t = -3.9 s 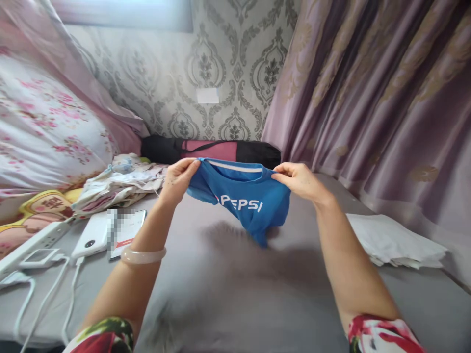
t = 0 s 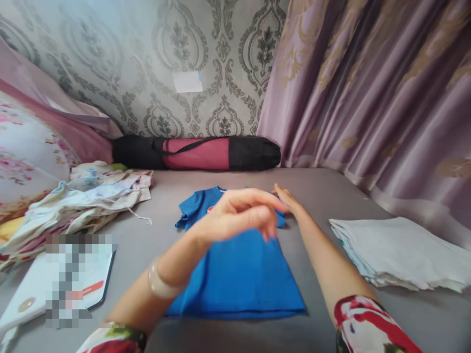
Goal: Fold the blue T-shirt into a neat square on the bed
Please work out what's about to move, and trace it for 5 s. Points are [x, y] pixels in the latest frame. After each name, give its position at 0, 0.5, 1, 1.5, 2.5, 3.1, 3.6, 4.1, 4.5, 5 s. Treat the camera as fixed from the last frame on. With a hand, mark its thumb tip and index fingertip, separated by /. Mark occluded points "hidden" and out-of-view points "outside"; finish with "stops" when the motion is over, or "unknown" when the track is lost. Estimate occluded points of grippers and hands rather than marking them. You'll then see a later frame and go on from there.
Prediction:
blue Pepsi T-shirt: [237, 263] [233, 238] [230, 235] [236, 249] [241, 250] [230, 245] [235, 244] [236, 238] [230, 243] [228, 246]
right hand: [274, 185]/[270, 195] [279, 201]/[278, 198] [285, 198]/[284, 193] [285, 197]/[282, 200] [283, 198]/[280, 193] unknown

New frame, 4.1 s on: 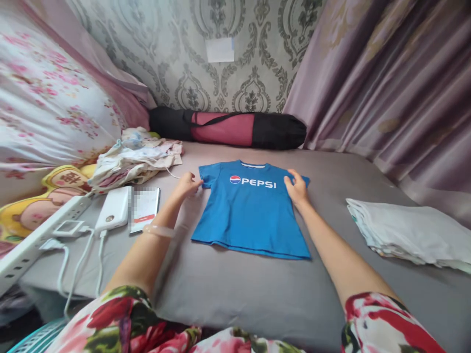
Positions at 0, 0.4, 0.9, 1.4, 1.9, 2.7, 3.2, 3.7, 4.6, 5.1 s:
left hand: [203, 181]/[196, 178] [202, 228]/[194, 229] [202, 230]/[190, 235] [213, 216]/[209, 214] [237, 200]/[232, 189] [223, 250]/[233, 232] [267, 199]/[272, 194] [283, 176]/[283, 171] [300, 191]/[299, 189] [285, 172]/[281, 171]
right hand: [285, 178]/[285, 171] [300, 223]/[301, 231] [302, 239]/[305, 246] [289, 225]/[287, 225] [263, 202]/[271, 191] [279, 277]/[266, 248] [279, 228]/[272, 215] [278, 233]/[271, 218] [298, 232]/[298, 235] [299, 235]/[295, 230]

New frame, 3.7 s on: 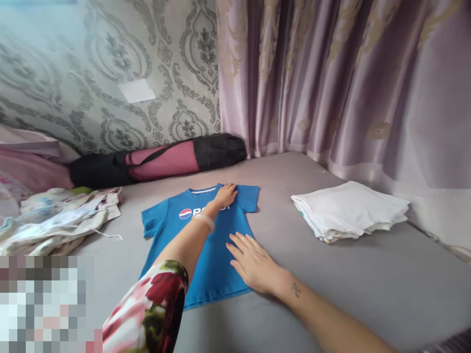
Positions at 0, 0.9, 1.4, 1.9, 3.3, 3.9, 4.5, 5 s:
blue Pepsi T-shirt: [212, 241] [202, 232] [205, 246] [203, 244] [189, 247] [204, 245] stops
left hand: [236, 191]/[236, 186] [253, 202]/[252, 201] [232, 189]/[228, 190] [217, 197]/[209, 193] [241, 272]/[244, 252] [208, 202]/[207, 199] [213, 197]/[206, 194] [214, 192]/[217, 189]
right hand: [232, 262]/[226, 245] [254, 251]/[257, 253] [252, 255]/[248, 251] [227, 288]/[222, 277] [217, 189]/[220, 183] [226, 197]/[225, 192] stops

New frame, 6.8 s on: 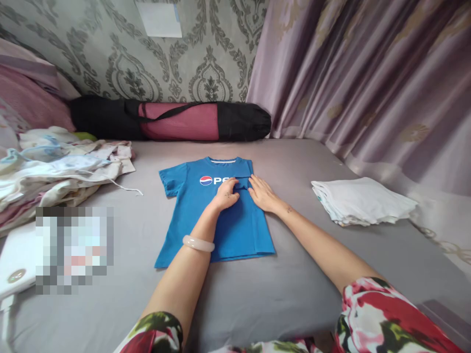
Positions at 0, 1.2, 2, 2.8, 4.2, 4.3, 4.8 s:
blue Pepsi T-shirt: [221, 216] [229, 217] [229, 217] [220, 211] [211, 217] [209, 217] [225, 214]
left hand: [235, 194]/[240, 182] [252, 199]/[248, 204] [209, 216]/[208, 214] [181, 215]/[177, 214] [177, 227]/[178, 228] [180, 226]/[181, 226] [203, 224]/[202, 224]
right hand: [249, 189]/[248, 179] [258, 224]/[254, 220] [238, 187]/[244, 175] [233, 167]/[241, 160] [175, 174]/[173, 177] [182, 169]/[179, 173] [217, 176]/[220, 163]

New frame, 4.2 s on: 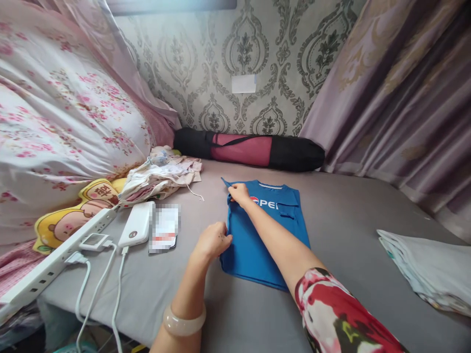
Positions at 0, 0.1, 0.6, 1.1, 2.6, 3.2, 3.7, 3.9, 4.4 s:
blue Pepsi T-shirt: [261, 235] [260, 235] [273, 237] stops
left hand: [228, 236]/[228, 237] [230, 236]/[230, 236] [248, 240]/[247, 240] [247, 229]/[251, 229] [222, 207]/[229, 209] [220, 207]/[228, 211] [218, 207]/[225, 211] [219, 207]/[226, 211] [271, 248]/[260, 227]
right hand: [230, 190]/[228, 192] [236, 187]/[234, 190] [265, 200]/[267, 188] [266, 199]/[269, 188] [239, 200]/[246, 191] [234, 218]/[241, 205] [228, 242]/[235, 224] [229, 242]/[235, 224] [279, 248]/[286, 232]

